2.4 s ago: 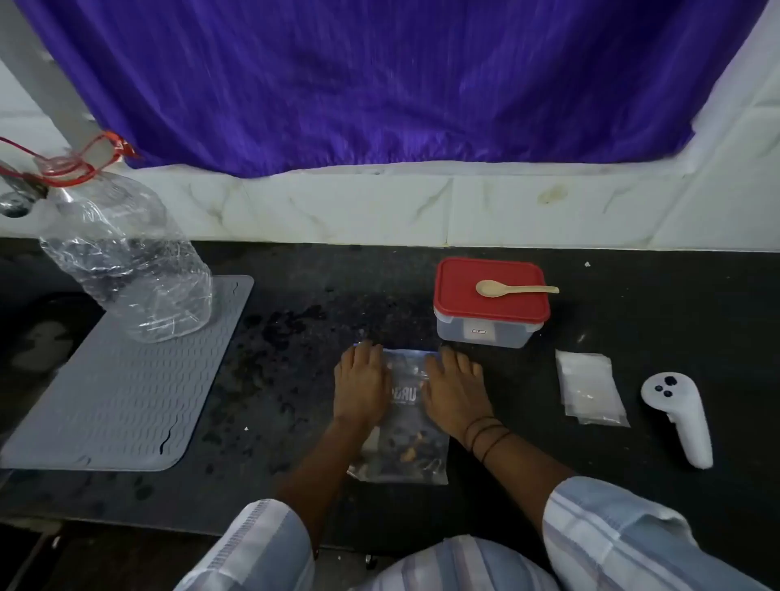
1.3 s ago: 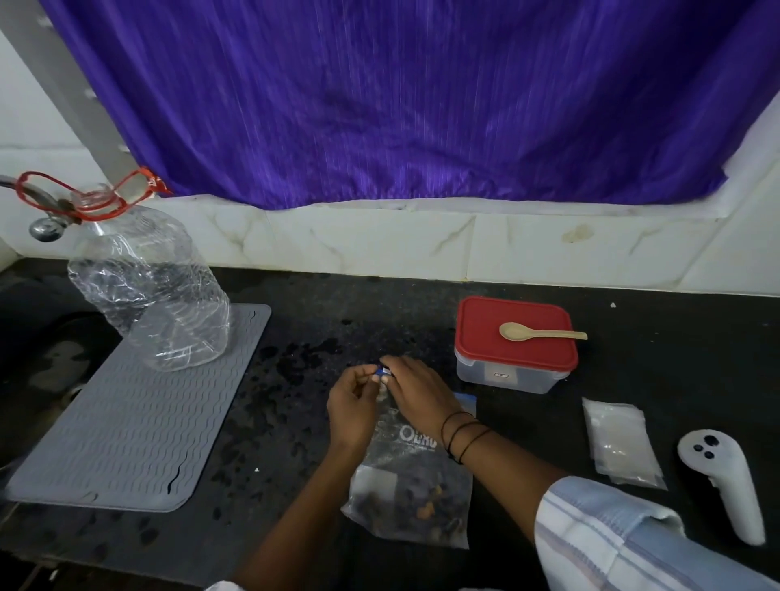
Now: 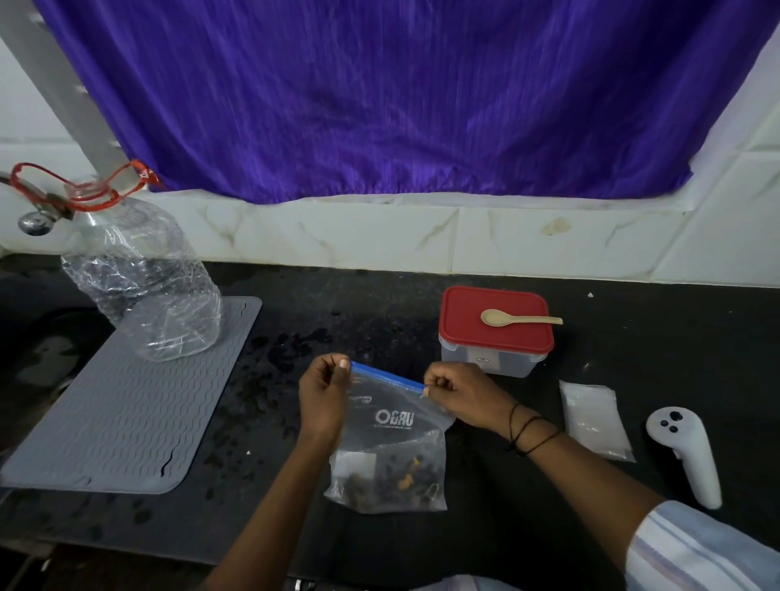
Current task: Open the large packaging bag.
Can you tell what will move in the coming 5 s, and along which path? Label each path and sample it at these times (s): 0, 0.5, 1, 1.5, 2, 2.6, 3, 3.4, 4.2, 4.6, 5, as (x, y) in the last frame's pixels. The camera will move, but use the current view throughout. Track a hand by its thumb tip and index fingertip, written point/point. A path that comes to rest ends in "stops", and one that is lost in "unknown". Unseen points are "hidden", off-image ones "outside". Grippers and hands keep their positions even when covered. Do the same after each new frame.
large clear zip bag with blue seal: (392, 441) (390, 442) (397, 452) (404, 447) (401, 423) (403, 431) (417, 436) (401, 432) (411, 449) stops
left hand: (344, 361)/(350, 366) (342, 359)/(340, 360) (396, 401)/(391, 405) (388, 414)/(392, 410) (370, 381)/(374, 412) (394, 395)/(413, 406) (406, 416)/(393, 410) (378, 409)/(397, 408) (370, 416)/(377, 414) (399, 424)/(376, 413) (382, 444)/(394, 436)
right hand: (426, 390)/(434, 397) (441, 405)/(447, 410) (421, 425)/(406, 421) (424, 405)/(406, 395) (426, 390)/(413, 388) (407, 386)/(409, 403) (426, 394)/(402, 404) (416, 405)/(417, 420) (422, 413)/(425, 401) (417, 434)/(420, 407) (433, 428)/(428, 421)

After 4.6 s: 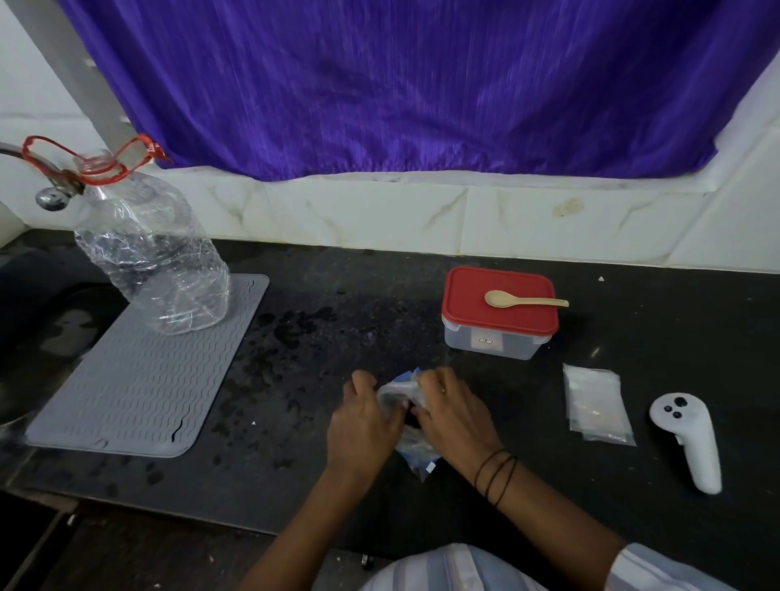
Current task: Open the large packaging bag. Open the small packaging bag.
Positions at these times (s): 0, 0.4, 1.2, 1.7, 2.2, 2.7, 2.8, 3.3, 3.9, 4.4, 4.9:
large clear zip bag with blue seal: (411, 426) (414, 425) (416, 433) (412, 443) (415, 438) (414, 441) (417, 441) (393, 423) stops
small clear zip bag: hidden hidden hidden hidden hidden hidden hidden hidden (600, 399) (605, 403) (579, 409)
left hand: (398, 400)/(376, 388) (381, 418)/(393, 412) (389, 420)/(404, 403) (386, 441)/(404, 398) (412, 447)/(411, 400) (407, 447)/(409, 401) (407, 426)/(407, 401) (521, 383)/(529, 389) (588, 422)/(589, 395) (585, 370)/(583, 350) (560, 387)/(566, 385)
right hand: (415, 410)/(419, 384) (432, 406)/(426, 398) (431, 410)/(414, 397) (423, 446)/(418, 401) (413, 449)/(421, 415) (423, 430)/(415, 401) (430, 421)/(422, 398) (572, 395)/(574, 392) (622, 410)/(632, 418) (633, 399)/(624, 401) (602, 391)/(589, 388)

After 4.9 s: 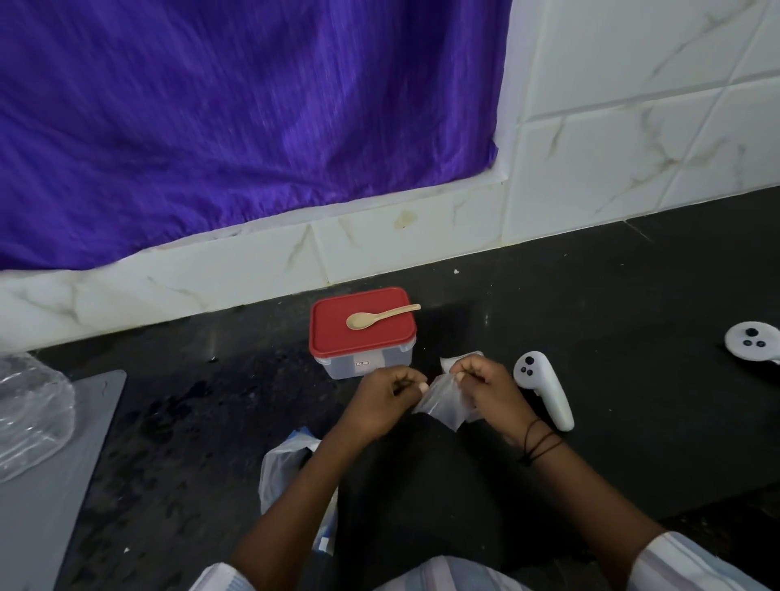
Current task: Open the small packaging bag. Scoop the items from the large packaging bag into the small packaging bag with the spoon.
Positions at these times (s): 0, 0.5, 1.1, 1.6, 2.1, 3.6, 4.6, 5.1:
small wooden spoon: (379, 317) (379, 317) (379, 317) (379, 317) (379, 317) (379, 317) (379, 317) (365, 325)
small clear zip bag: (445, 400) (403, 403) (377, 419) (365, 414) (354, 426) (346, 414) (312, 424) (222, 475)
left hand: (422, 386)/(428, 382) (396, 406)/(398, 410) (363, 418)/(364, 428) (353, 418)/(354, 425) (380, 438)/(361, 399) (367, 416)/(358, 398) (348, 423)/(325, 406) (254, 459)/(242, 458)
right hand: (461, 376)/(449, 378) (407, 390)/(416, 396) (394, 410)/(395, 407) (363, 421)/(370, 437) (352, 432)/(344, 444) (339, 406)/(347, 428) (402, 301)/(425, 287) (398, 322)/(398, 325)

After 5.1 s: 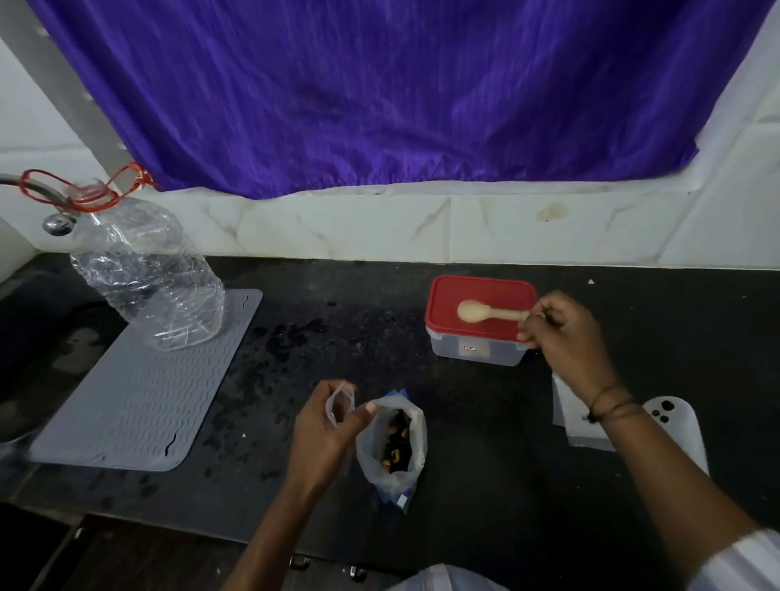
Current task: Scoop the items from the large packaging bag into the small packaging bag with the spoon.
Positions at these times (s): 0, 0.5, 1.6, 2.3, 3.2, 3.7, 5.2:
small wooden spoon: (495, 313) (412, 441) (411, 451) (427, 423) (395, 414) (407, 420) (417, 434)
small clear zip bag: (341, 408) (346, 443) (362, 447) (364, 435) (355, 430) (359, 427) (348, 422)
left hand: (371, 405)/(356, 400) (377, 449)/(360, 439) (385, 458)/(378, 438) (389, 439)/(371, 423) (379, 432)/(360, 426) (382, 437)/(368, 428) (373, 429)/(361, 424)
right hand: (531, 321)/(532, 324) (426, 451)/(422, 447) (431, 447)/(424, 462) (464, 426)/(445, 429) (420, 428)/(418, 428) (421, 462)/(421, 450) (428, 436)/(434, 448)

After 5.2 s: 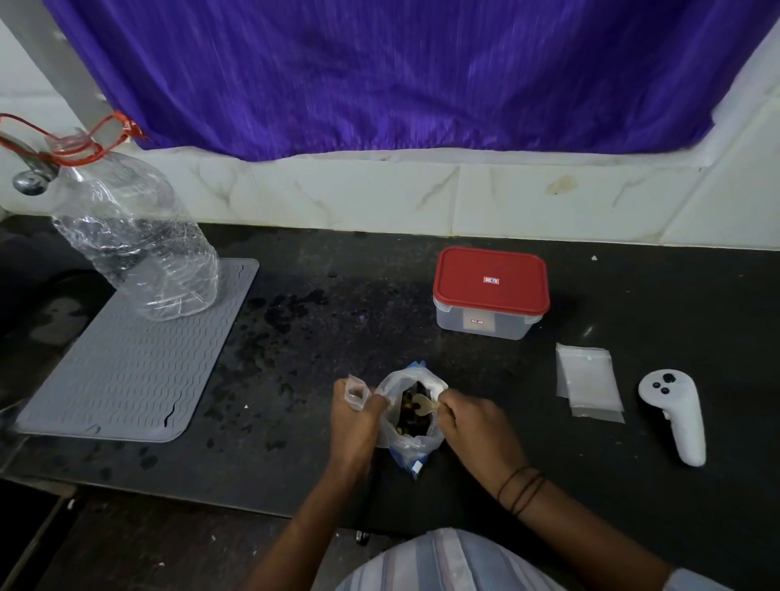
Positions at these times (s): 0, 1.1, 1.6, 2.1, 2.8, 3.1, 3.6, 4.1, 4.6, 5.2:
small wooden spoon: (427, 406) (428, 382) (388, 396) (427, 399) (416, 412) (420, 412) (413, 413) (435, 402) (409, 397) (422, 394)
small clear zip bag: (357, 394) (356, 396) (369, 401) (359, 390) (350, 392) (352, 395) (353, 396) (342, 398) (362, 401) (342, 399)
left hand: (382, 400)/(370, 396) (389, 393)/(369, 385) (400, 399)/(388, 393) (387, 391)/(365, 382) (385, 406)/(372, 394) (378, 408)/(366, 393) (375, 406)/(364, 393) (374, 399)/(353, 391) (384, 400)/(375, 390) (386, 394)/(358, 384)
right hand: (438, 407)/(444, 418) (466, 378)/(453, 385) (402, 420)/(396, 419) (438, 397)/(444, 407) (428, 401)/(428, 411) (442, 403)/(432, 413) (427, 402)/(426, 416) (463, 398)/(450, 403) (431, 384)/(422, 396) (439, 395)/(439, 397)

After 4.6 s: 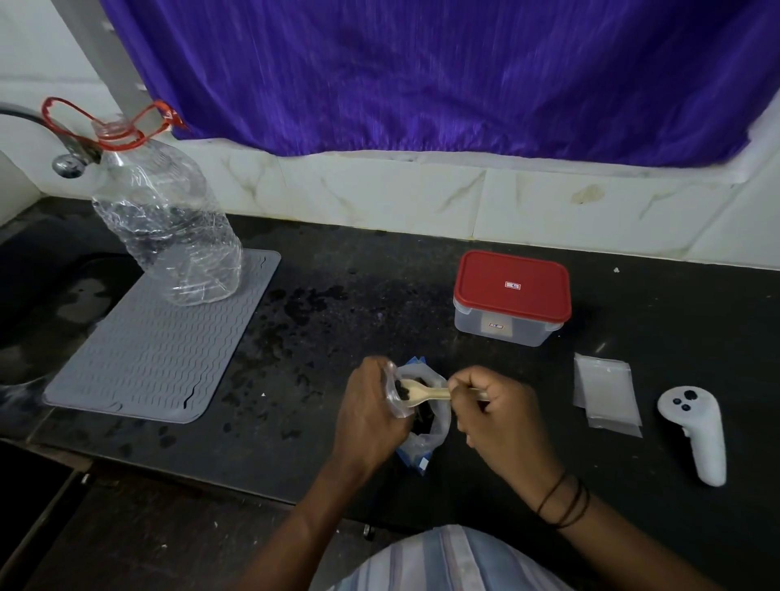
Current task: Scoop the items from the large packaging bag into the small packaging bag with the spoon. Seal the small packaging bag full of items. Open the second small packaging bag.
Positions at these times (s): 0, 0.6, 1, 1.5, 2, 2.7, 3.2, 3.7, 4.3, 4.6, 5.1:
small wooden spoon: (430, 394) (442, 393) (444, 398) (447, 406) (450, 414) stops
small clear zip bag: (395, 390) (378, 387) (406, 388) (472, 395) (563, 404) (571, 385) (565, 390) stops
small clear zip bag: (608, 394) (608, 394) (608, 394) (608, 394) (608, 394) (608, 394) (608, 394) (615, 390) (594, 390) (560, 392) (495, 373)
left hand: (403, 396)/(395, 386) (405, 391)/(379, 378) (435, 390)/(397, 367) (487, 406)/(451, 357) (510, 364)/(514, 381) (517, 362)/(518, 371) (519, 355)/(510, 357) (562, 403)/(553, 400) (568, 355)/(573, 357) (543, 364)/(552, 365) (484, 368)/(483, 377)
right hand: (454, 383)/(444, 393) (461, 394)/(459, 397) (433, 410)/(438, 382) (471, 378)/(462, 380) (534, 368)/(545, 349) (547, 366)/(550, 362) (591, 376)/(596, 369) (629, 395)/(637, 395) (594, 389)/(596, 377) (551, 362)/(554, 365) (486, 370)/(476, 371)

